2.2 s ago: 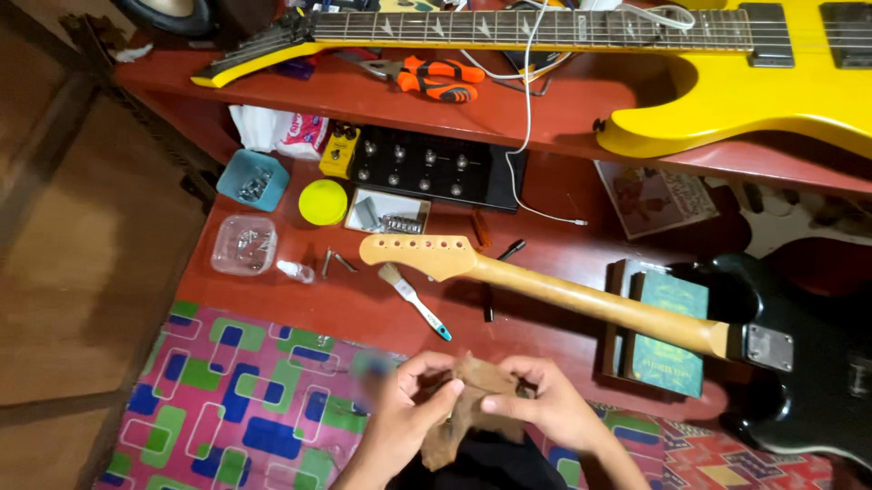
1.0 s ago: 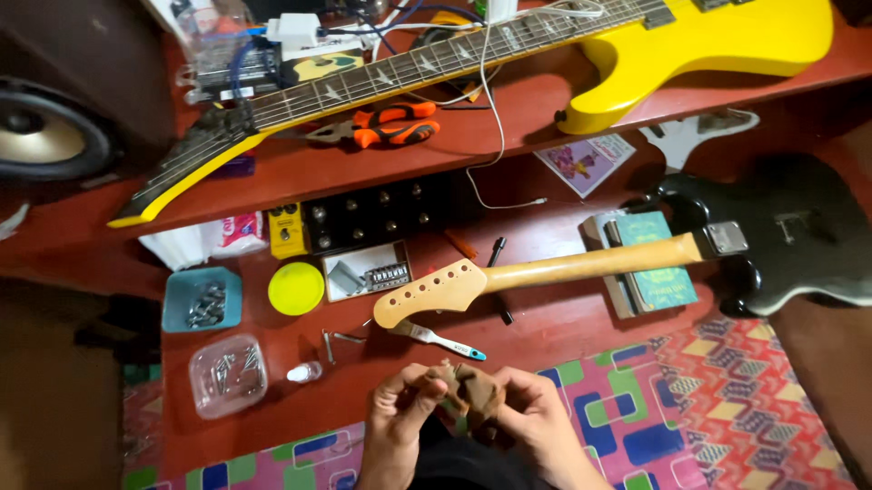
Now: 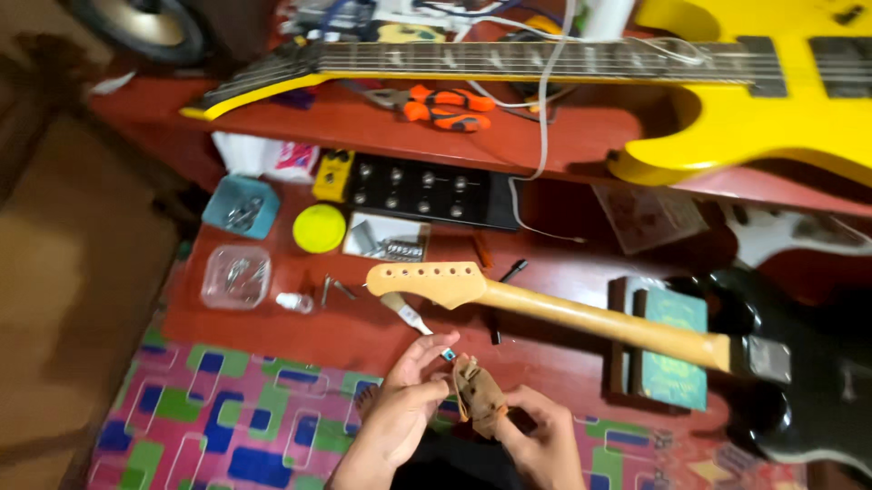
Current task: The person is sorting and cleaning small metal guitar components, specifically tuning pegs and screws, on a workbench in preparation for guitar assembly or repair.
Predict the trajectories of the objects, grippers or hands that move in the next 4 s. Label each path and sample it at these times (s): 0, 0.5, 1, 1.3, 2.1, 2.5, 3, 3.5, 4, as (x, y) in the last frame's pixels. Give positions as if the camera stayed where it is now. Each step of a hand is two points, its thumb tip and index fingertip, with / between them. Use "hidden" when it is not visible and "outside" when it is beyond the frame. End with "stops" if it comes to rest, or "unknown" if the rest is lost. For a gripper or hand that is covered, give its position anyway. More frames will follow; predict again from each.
brown cleaning cloth: (478, 395) (466, 394) (421, 377) (396, 378) (405, 399) (437, 379) (474, 391) (487, 409) (491, 393)
left hand: (451, 387)/(452, 341) (314, 380)/(400, 382) (265, 321)/(341, 355) (377, 366)/(384, 344) (396, 376)/(404, 361) (423, 362)/(438, 345) (446, 361)/(446, 370) (476, 408)/(489, 384) (473, 392)/(486, 372)
right hand: (487, 411)/(486, 414) (480, 403)/(479, 403) (438, 399)/(434, 395) (393, 391)/(393, 378) (408, 400)/(394, 419) (439, 407)/(443, 387) (522, 383)/(522, 380) (504, 420)/(514, 385) (483, 417)/(516, 377)

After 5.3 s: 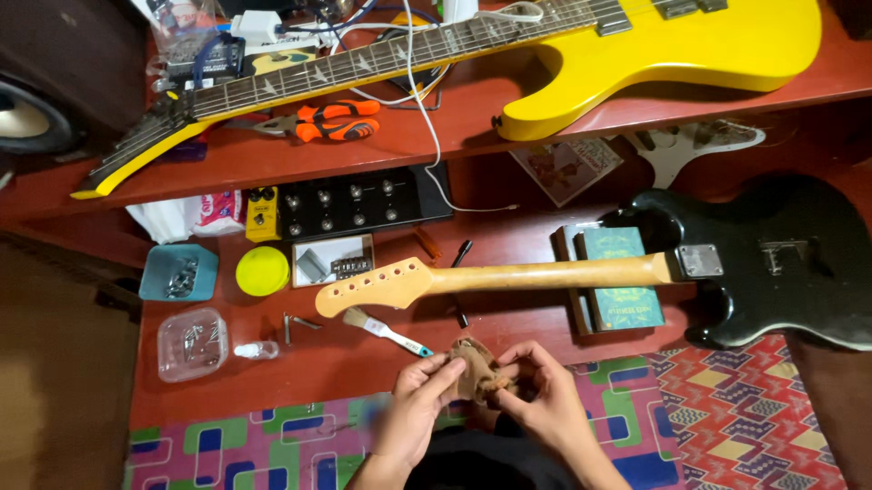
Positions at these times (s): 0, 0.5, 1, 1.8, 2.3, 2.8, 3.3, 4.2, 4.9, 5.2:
brown cleaning cloth: (477, 372) (434, 374) (414, 387) (403, 381) (434, 340) (450, 364) (430, 391) (438, 382) (456, 380) (453, 400)
left hand: (461, 364)/(473, 363) (385, 364)/(405, 362) (391, 378)/(401, 370) (380, 355)/(394, 344) (440, 357)/(439, 339) (418, 363)/(423, 360) (418, 378)/(421, 367) (418, 381)/(424, 378) (441, 375)/(434, 374) (431, 394)/(423, 380)
right hand: (492, 391)/(502, 366) (454, 382)/(460, 363) (425, 401)/(428, 378) (431, 381)/(432, 362) (438, 374)/(450, 368) (479, 348)/(476, 356) (440, 390)/(445, 377) (430, 401)/(429, 376) (472, 387)/(473, 384) (466, 390)/(457, 382)

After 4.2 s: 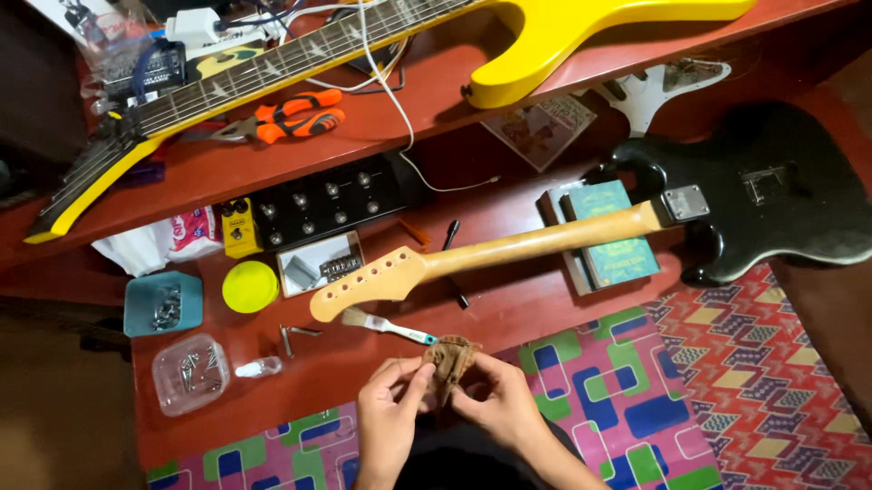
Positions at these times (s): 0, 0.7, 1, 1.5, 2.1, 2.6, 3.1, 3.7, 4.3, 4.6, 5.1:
brown cleaning cloth: (448, 366) (464, 363) (465, 383) (413, 386) (354, 408) (389, 401) (448, 362) (488, 373) (467, 374) (384, 389) (256, 447)
single long metal screw: hidden hidden hidden hidden hidden (383, 396) (446, 338) (415, 349) (385, 361) (369, 367) (324, 393)
left hand: (428, 369)/(434, 365) (450, 359)/(442, 359) (444, 379)/(433, 366) (403, 384)/(393, 365) (322, 388)/(326, 372) (360, 371)/(377, 374) (418, 353)/(414, 353) (457, 372)/(455, 377) (435, 376)/(438, 380) (350, 404)/(352, 401) (147, 464)/(158, 428)
right hand: (444, 386)/(439, 361) (483, 365)/(483, 361) (477, 369)/(467, 363) (429, 385)/(419, 370) (374, 392)/(362, 409) (411, 391)/(397, 387) (463, 357)/(458, 343) (495, 338)/(488, 332) (467, 342)/(474, 354) (386, 363)/(374, 358) (223, 442)/(232, 450)

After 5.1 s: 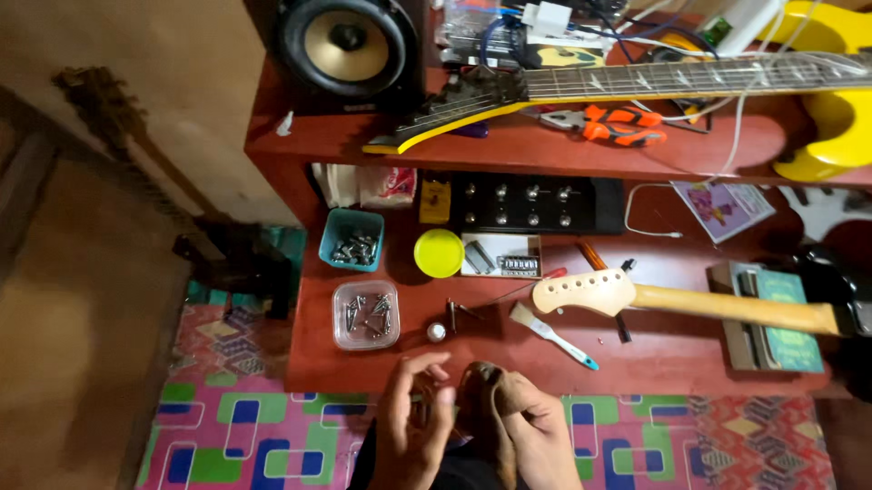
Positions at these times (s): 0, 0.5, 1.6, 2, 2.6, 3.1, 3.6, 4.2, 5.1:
brown cleaning cloth: (488, 408) (544, 423) (581, 371) (551, 390) (515, 338) (511, 343) stops
clear plastic tub of screws: (365, 316) (365, 316) (365, 316) (365, 316) (365, 316) (365, 316) (365, 316) (365, 316) (383, 309)
single long metal screw: (556, 379) (516, 390) (574, 387) (510, 375) hidden hidden hidden hidden hidden
left hand: (445, 389)/(448, 359) (529, 402)/(526, 388) (566, 400)/(563, 391) (503, 382)/(503, 382) (368, 326)/(364, 320) (371, 325)/(372, 323) (317, 350)/(320, 353) (336, 342)/(326, 327) (361, 329)/(366, 327)
right hand: (496, 394)/(477, 403) (546, 394)/(552, 381) (614, 364)/(618, 353) (568, 370)/(565, 359) (464, 324)/(465, 314) (450, 324)/(458, 308) (447, 301)/(468, 313) (368, 310)/(365, 308) (418, 378)/(415, 375)

